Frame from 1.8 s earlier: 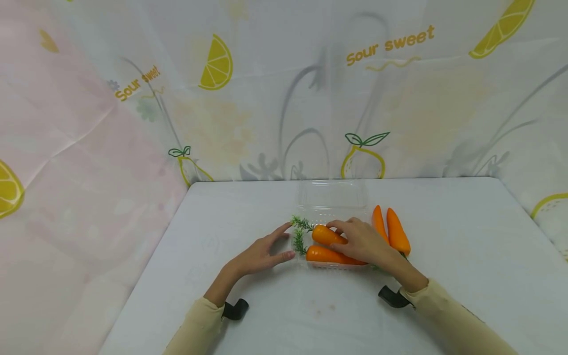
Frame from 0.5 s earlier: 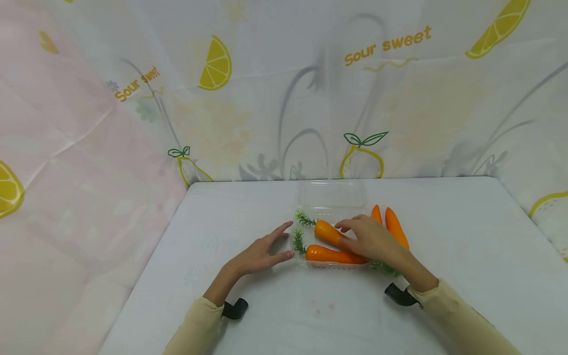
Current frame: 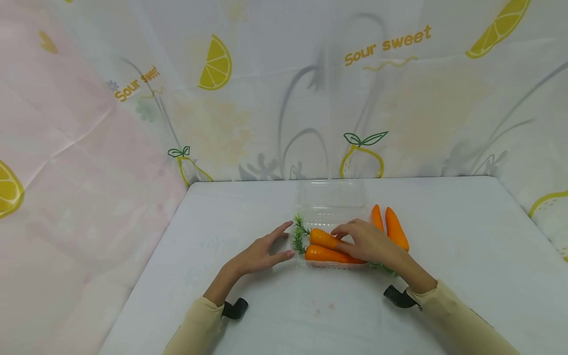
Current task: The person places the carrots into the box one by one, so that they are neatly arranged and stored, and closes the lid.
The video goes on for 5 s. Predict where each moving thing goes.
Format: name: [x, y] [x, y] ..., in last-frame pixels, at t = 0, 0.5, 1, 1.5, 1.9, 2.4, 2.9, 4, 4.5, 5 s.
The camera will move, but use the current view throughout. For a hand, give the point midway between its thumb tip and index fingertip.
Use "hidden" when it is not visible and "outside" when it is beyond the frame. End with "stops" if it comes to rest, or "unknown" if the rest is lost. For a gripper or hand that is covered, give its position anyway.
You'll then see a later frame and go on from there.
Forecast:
orange carrot with dark broad leaves: [397, 232] [397, 232] [397, 232] [397, 232] [397, 232] [396, 233] [398, 233] [407, 235] [415, 235] [418, 236]
right hand: [331, 242] [332, 241] [342, 230] [360, 219] [375, 216] [386, 225] [393, 236] [410, 241] [422, 240] [427, 239]

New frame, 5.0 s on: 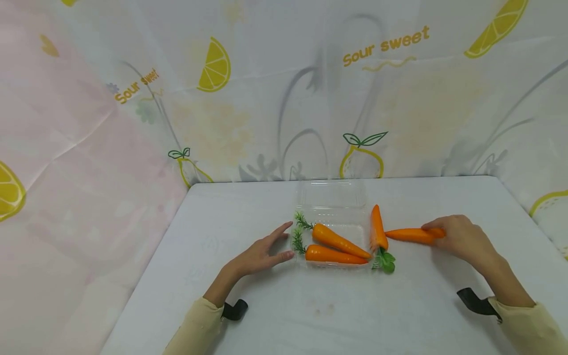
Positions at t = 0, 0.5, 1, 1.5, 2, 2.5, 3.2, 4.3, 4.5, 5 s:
orange carrot with dark broad leaves: [418, 236] [423, 241] [427, 240] [429, 240] [431, 240] [429, 239] [427, 241] [426, 237] [423, 234] [416, 230]
right hand: [427, 239] [431, 238] [435, 235] [432, 232] [430, 225] [433, 225] [430, 228] [415, 223] [412, 220] [405, 215]

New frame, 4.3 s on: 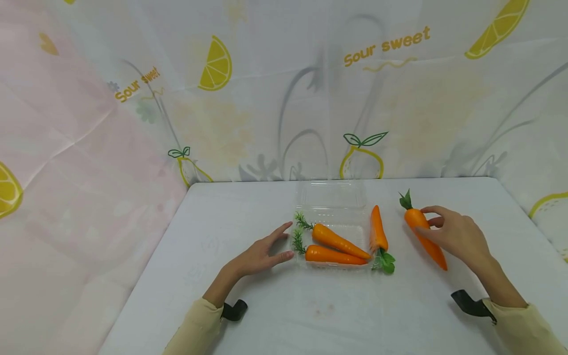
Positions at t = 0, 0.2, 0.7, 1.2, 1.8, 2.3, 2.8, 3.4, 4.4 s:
orange carrot with dark broad leaves: [426, 238] [423, 235] [416, 231] [407, 228] [397, 226] [389, 224] [377, 220] [366, 218] [351, 227]
right hand: [415, 223] [412, 221] [405, 215] [397, 213] [388, 211] [379, 208] [368, 205] [356, 204] [341, 214]

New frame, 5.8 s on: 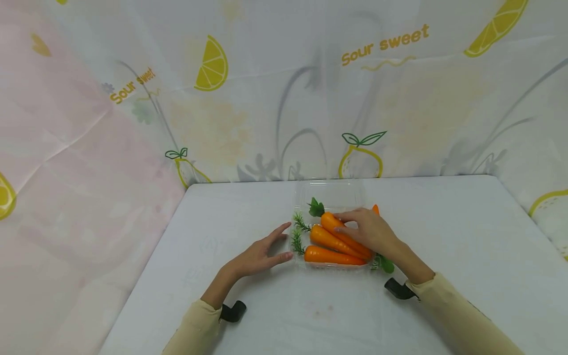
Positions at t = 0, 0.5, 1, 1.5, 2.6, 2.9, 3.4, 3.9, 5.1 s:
orange carrot with rounded green leaves: [375, 210] [375, 210] [375, 210] [375, 210] [375, 210] [378, 230] [376, 230] [376, 229] [393, 231]
right hand: [331, 226] [335, 234] [340, 236] [345, 230] [373, 223] [376, 226] [373, 230] [374, 231] [392, 234]

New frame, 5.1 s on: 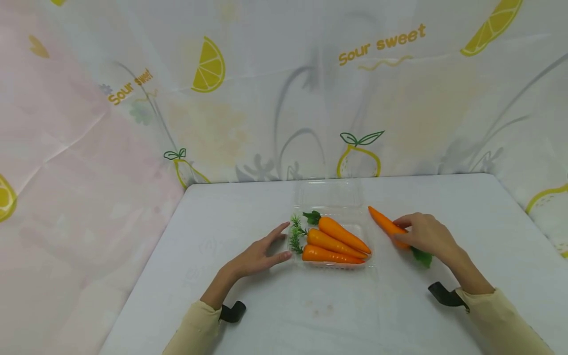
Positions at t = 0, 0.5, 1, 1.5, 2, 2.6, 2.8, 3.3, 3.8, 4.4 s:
orange carrot with rounded green leaves: [390, 229] [395, 227] [402, 237] [408, 237] [411, 238] stops
right hand: [391, 233] [401, 233] [404, 232] [409, 234] [409, 237] [402, 233] stops

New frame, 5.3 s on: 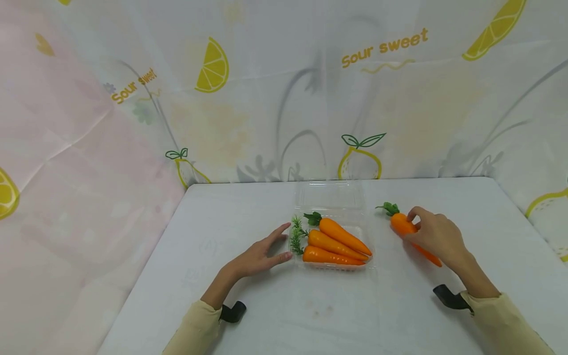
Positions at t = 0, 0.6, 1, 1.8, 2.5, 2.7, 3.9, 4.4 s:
orange carrot with rounded green leaves: [414, 239] [414, 235] [409, 229] [394, 227] [378, 226] [373, 227] [346, 235] [339, 239]
right hand: [404, 231] [403, 226] [398, 222] [384, 220] [368, 220] [362, 221] [334, 229] [326, 234]

